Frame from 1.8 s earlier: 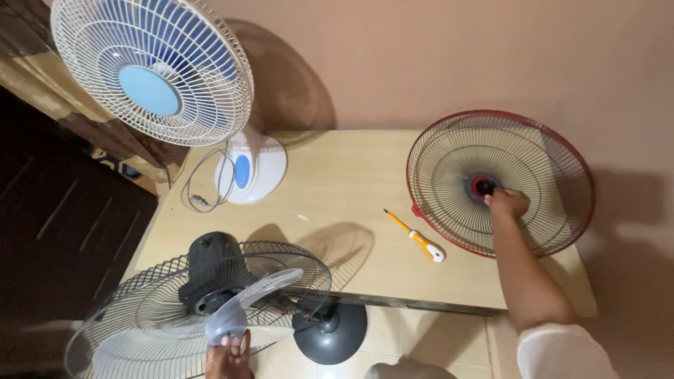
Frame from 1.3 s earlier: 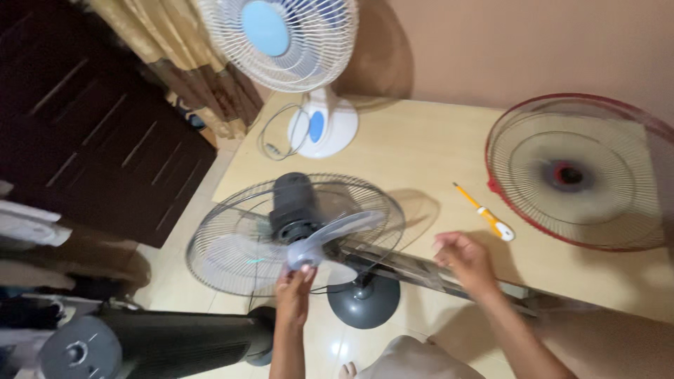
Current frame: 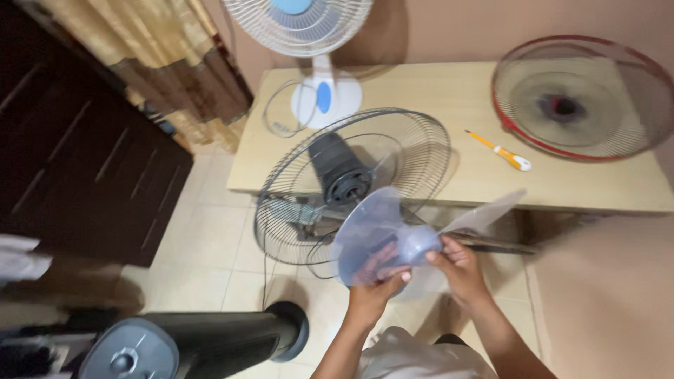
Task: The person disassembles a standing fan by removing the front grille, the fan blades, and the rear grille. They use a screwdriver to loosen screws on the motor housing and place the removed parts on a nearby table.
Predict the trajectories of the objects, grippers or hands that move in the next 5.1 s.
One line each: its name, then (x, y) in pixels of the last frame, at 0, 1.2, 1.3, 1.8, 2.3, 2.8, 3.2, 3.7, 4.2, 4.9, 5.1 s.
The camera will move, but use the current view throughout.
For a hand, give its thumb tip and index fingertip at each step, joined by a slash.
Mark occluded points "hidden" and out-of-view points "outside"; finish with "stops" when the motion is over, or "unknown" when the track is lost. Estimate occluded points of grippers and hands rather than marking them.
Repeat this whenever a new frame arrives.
translucent blue fan blade: (417, 244) (558, 115) (554, 114) (558, 110) (565, 109) stops
left hand: (406, 275)/(393, 247) (335, 237)/(323, 236) (335, 236)/(323, 234) (338, 223)/(328, 218) (342, 208)/(330, 195) (314, 221)/(295, 211) (248, 243)/(238, 216) (251, 249)/(241, 222) (250, 249)/(244, 227) (336, 213)/(352, 212) (336, 203)/(353, 205)
right hand: (430, 254)/(428, 240) (560, 110)/(562, 112) (554, 111)/(557, 113) (562, 111)/(567, 109) (390, 203)/(385, 202) (346, 188)/(346, 194) (340, 190)/(349, 193) (340, 193)/(353, 196) (336, 194)/(343, 194) (343, 194)/(350, 196) (343, 194)/(351, 195)

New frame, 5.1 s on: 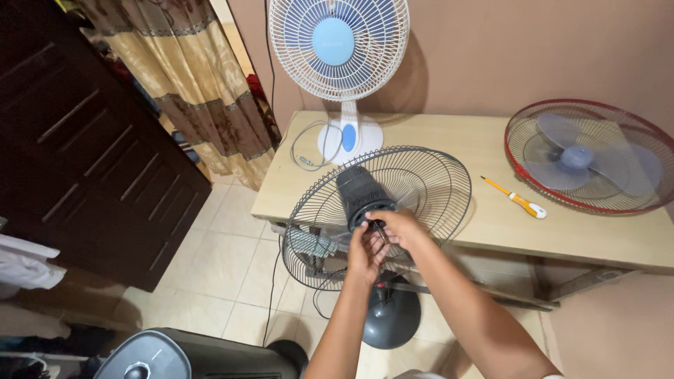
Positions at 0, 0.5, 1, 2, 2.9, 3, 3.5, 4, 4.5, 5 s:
left hand: (362, 223)/(376, 228) (361, 225)/(376, 231) (358, 226)/(377, 224) (349, 276)/(317, 277) (302, 272)/(301, 260) (302, 272)/(299, 259) (301, 274)/(298, 259) (300, 274)/(300, 262) (307, 256)/(303, 253) (303, 252)/(303, 252)
right hand: (370, 215)/(376, 219) (369, 217)/(379, 221) (363, 220)/(381, 230) (372, 226)/(397, 211) (377, 220)/(395, 222) (382, 216)/(388, 229) (384, 216)/(398, 220) (370, 225)/(392, 209) (374, 212)/(381, 224) (378, 209)/(385, 219)

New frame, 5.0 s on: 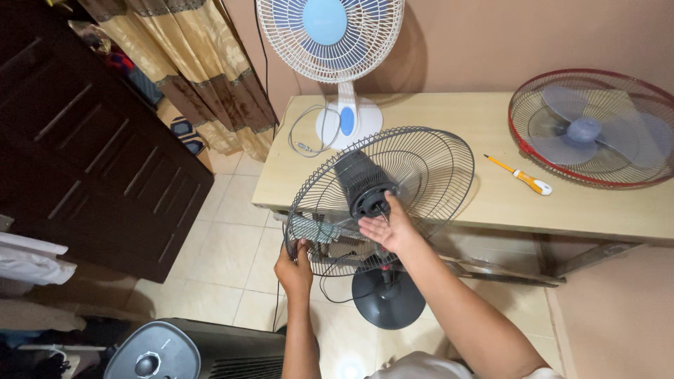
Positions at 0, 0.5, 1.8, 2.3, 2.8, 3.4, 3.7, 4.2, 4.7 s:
right hand: (377, 195)/(385, 203) (396, 191)/(387, 213) (392, 191)/(389, 205) (366, 204)/(397, 198) (364, 210)/(389, 202) (366, 218)/(387, 194) (372, 198)/(385, 208) (381, 195)/(385, 204) (371, 220)/(388, 194)

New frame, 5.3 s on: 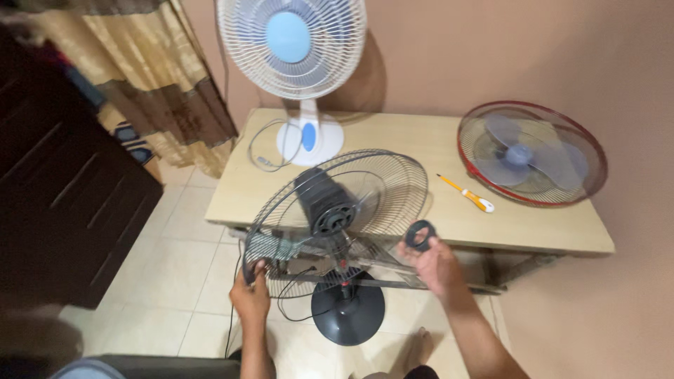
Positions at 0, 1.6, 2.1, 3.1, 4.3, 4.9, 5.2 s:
black wire rear grille: (335, 219) (290, 253) (312, 237) (351, 240) (516, 156) (527, 156) (524, 159)
black plastic locking ring: (420, 235) (515, 155) (520, 151) stops
left hand: (261, 264)/(258, 262) (228, 269)/(231, 276) (238, 275)/(241, 276) (265, 271)/(268, 272) (405, 251)/(390, 219) (401, 235)/(387, 221) (403, 235)/(388, 224)
right hand: (432, 240)/(418, 228) (506, 159)/(537, 144) (411, 216)/(419, 191) (431, 232)/(426, 228) (577, 230)/(565, 229) (558, 205)/(550, 206) (549, 205)/(549, 208)

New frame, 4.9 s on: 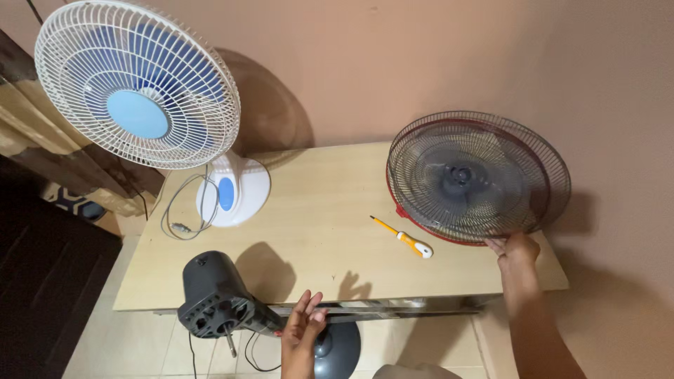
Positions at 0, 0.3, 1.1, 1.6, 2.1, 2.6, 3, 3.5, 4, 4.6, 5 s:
orange and white screwdriver: (402, 237) (402, 237) (402, 237) (402, 237) (395, 242) (308, 324) (241, 373) (227, 374) (222, 377) outside outside
left hand: (318, 316)/(308, 294) (324, 312)/(312, 294) (327, 325)/(316, 308) (328, 330)/(319, 313) (324, 343)/(316, 328) (307, 354)/(303, 333) (272, 354)/(277, 339) (267, 349)/(276, 342) (266, 349)/(275, 339) (261, 350)/(272, 347) (267, 352)/(278, 349)
right hand: (512, 231)/(504, 231) (502, 231)/(504, 232) (492, 230)/(493, 244) (444, 247)/(448, 257) (406, 250)/(413, 243) (346, 324)/(335, 334) (296, 365)/(284, 378) (288, 363)/(274, 375) (286, 361)/(269, 377) (284, 357)/(269, 375) outside/(274, 364)

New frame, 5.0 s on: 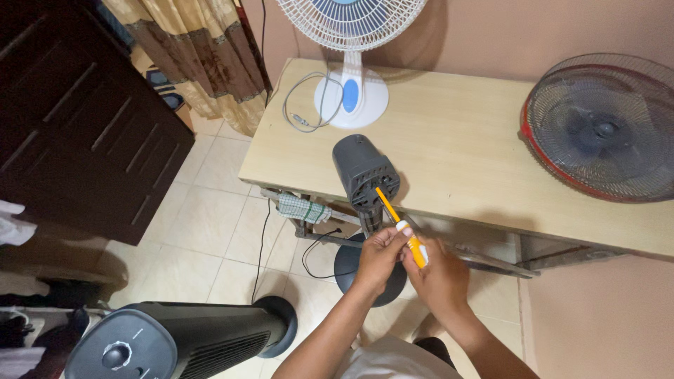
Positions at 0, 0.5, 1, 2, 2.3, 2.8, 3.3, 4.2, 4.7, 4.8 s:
left hand: (407, 232)/(412, 234) (405, 234)/(412, 222) (409, 236)/(409, 233) (415, 239)/(415, 237) (409, 246)/(413, 233) (412, 244)/(411, 231) (406, 244)/(406, 228) (411, 242)/(405, 230) (402, 232)/(383, 217) (396, 225)/(374, 205)
right hand: (405, 255)/(418, 242) (425, 257)/(428, 247) (418, 275)/(435, 248) (424, 274)/(436, 258) (424, 271)/(432, 253) (425, 269)/(432, 254) (427, 268)/(433, 254) (417, 273)/(427, 255) (434, 268)/(428, 258) (434, 268)/(428, 258)

